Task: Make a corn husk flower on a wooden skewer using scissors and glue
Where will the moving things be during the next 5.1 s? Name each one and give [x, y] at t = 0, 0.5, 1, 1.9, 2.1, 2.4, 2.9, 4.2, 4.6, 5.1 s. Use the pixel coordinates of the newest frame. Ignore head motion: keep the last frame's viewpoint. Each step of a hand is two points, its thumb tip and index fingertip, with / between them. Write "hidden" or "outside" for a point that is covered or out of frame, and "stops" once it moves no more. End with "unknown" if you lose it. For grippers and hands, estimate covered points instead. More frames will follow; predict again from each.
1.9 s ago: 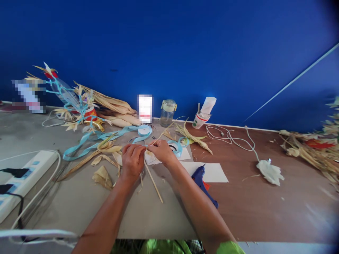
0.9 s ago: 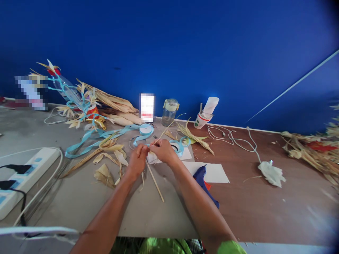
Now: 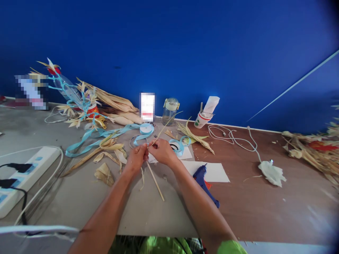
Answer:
black-handled scissors: [174, 147] [174, 147] [174, 147] [174, 147] [174, 147] [174, 147] [164, 146] [172, 143] [179, 134] [214, 116]
pale corn husk strip: [158, 137] [159, 137] [160, 138] [132, 135] [131, 135] [132, 135] [137, 135] [139, 136] stops
left hand: [147, 143]/[146, 155] [150, 147]/[148, 152] [149, 148]/[151, 150] [131, 139]/[129, 140] [130, 139]/[129, 140] [131, 139]/[129, 141] [136, 140]/[133, 142] [138, 141]/[136, 142] stops
right hand: [151, 148]/[149, 151] [152, 147]/[150, 149] [153, 147]/[152, 148] [146, 147]/[146, 149] [153, 141]/[153, 144] [170, 143]/[168, 143] [168, 151]/[166, 141] [173, 144]/[170, 140] [181, 134]/[176, 133] [204, 120]/[204, 112]

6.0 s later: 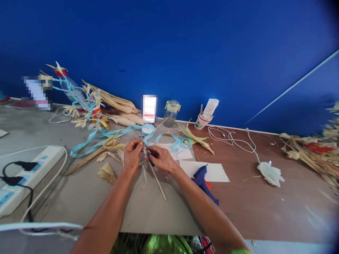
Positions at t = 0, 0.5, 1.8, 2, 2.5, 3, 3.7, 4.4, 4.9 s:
black-handled scissors: [149, 155] [150, 154] [160, 145] [167, 141] [172, 139] [168, 141] [174, 140] [178, 145] [178, 145]
pale corn husk strip: [146, 138] [148, 141] [144, 142] [144, 142] [142, 143] hidden hidden hidden hidden
right hand: [148, 155]/[145, 151] [149, 158]/[146, 152] [159, 147]/[158, 142] [165, 142]/[164, 137] [170, 141]/[171, 133] [167, 143]/[166, 141] [173, 144]/[176, 141] [156, 142]/[159, 142] [156, 143]/[158, 142]

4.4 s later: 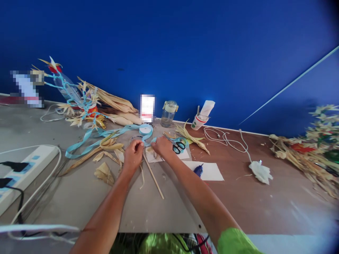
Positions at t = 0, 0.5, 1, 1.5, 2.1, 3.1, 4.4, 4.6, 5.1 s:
black-handled scissors: [176, 145] [176, 145] [176, 145] [174, 145] [174, 145] [172, 141] [155, 154] stops
pale corn husk strip: hidden hidden [149, 144] [146, 143] [133, 136] [142, 142] [146, 144] stops
left hand: [143, 144]/[143, 145] [145, 146]/[145, 146] [149, 145]/[151, 146] [148, 143]/[148, 145] [138, 140]/[137, 140] [143, 142]/[143, 143] [147, 145]/[146, 147] stops
right hand: [154, 142]/[156, 143] [153, 143]/[156, 142] [152, 145]/[151, 150] [177, 145]/[178, 143] [177, 144]/[178, 142] [166, 141]/[163, 136] [152, 157]/[147, 152] [153, 157]/[148, 153] [154, 156]/[151, 153]

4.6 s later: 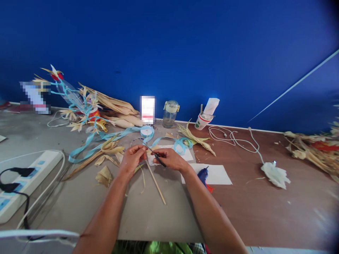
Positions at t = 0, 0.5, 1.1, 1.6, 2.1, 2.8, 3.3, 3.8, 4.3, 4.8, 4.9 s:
black-handled scissors: [156, 157] [157, 155] [159, 156] [159, 156] [166, 142] [164, 142] [170, 147] stops
pale corn husk strip: [146, 147] [147, 149] [147, 149] [147, 149] [148, 150] [147, 149] [148, 153] [153, 152] stops
left hand: [147, 148]/[147, 150] [148, 148]/[148, 151] [147, 148]/[147, 151] [149, 149]/[149, 152] [147, 148]/[145, 148] [148, 149]/[146, 149] [148, 149]/[147, 149] [155, 156]/[152, 159] [155, 162]/[152, 166] stops
right hand: [153, 160]/[149, 156] [155, 159]/[152, 156] [156, 161]/[153, 157] [155, 160]/[151, 158] [167, 149]/[168, 140] [169, 150]/[169, 149] [150, 156]/[149, 155] [156, 152]/[155, 156] [156, 155]/[152, 153] [154, 160]/[154, 160] [155, 159]/[155, 160]

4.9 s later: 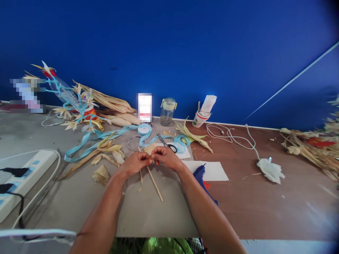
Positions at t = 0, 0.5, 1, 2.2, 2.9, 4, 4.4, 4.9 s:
left hand: [153, 161]/[149, 165] [148, 150]/[148, 153] [149, 151]/[149, 155] [149, 150]/[149, 154] [149, 147]/[148, 157] [148, 149]/[149, 149] [151, 150]/[151, 150] [152, 150]/[150, 155]
right hand: [152, 157]/[152, 158] [153, 149]/[153, 150] [154, 146]/[154, 158] [153, 150]/[154, 156] [152, 153]/[151, 155] [154, 149]/[156, 150] [152, 150]/[154, 151] [154, 149]/[152, 145]

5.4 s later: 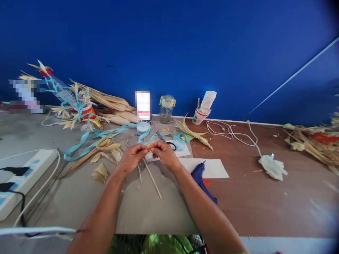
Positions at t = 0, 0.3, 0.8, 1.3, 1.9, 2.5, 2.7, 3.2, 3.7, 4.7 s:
pale corn husk strip: [148, 147] [153, 144] [159, 142] [140, 156] [147, 148] [149, 146] [151, 145] [145, 148] hidden hidden
wooden skewer: [152, 178] [152, 178] [152, 178] [152, 178] [152, 178] [152, 178] [152, 178] [152, 178] [154, 179] [164, 173]
yellow-green husk leaf: hidden [128, 168] [128, 168] [128, 168] [128, 168] [128, 168] [128, 168] [128, 168] [132, 163] [154, 156]
left hand: [148, 150]/[148, 152] [134, 148]/[136, 150] [147, 150]/[147, 146] [108, 136]/[110, 136] [133, 145]/[135, 144] [130, 156]/[134, 159] [127, 144]/[130, 144] [126, 140]/[127, 137] [129, 140]/[131, 140] [151, 154]/[151, 155]
right hand: [152, 149]/[150, 149] [157, 145]/[155, 144] [163, 140]/[162, 140] [149, 159]/[143, 161] [152, 150]/[148, 147] [154, 148]/[150, 146] [157, 145]/[154, 143] [150, 151]/[144, 149] [148, 154]/[146, 156] [161, 138]/[163, 141]

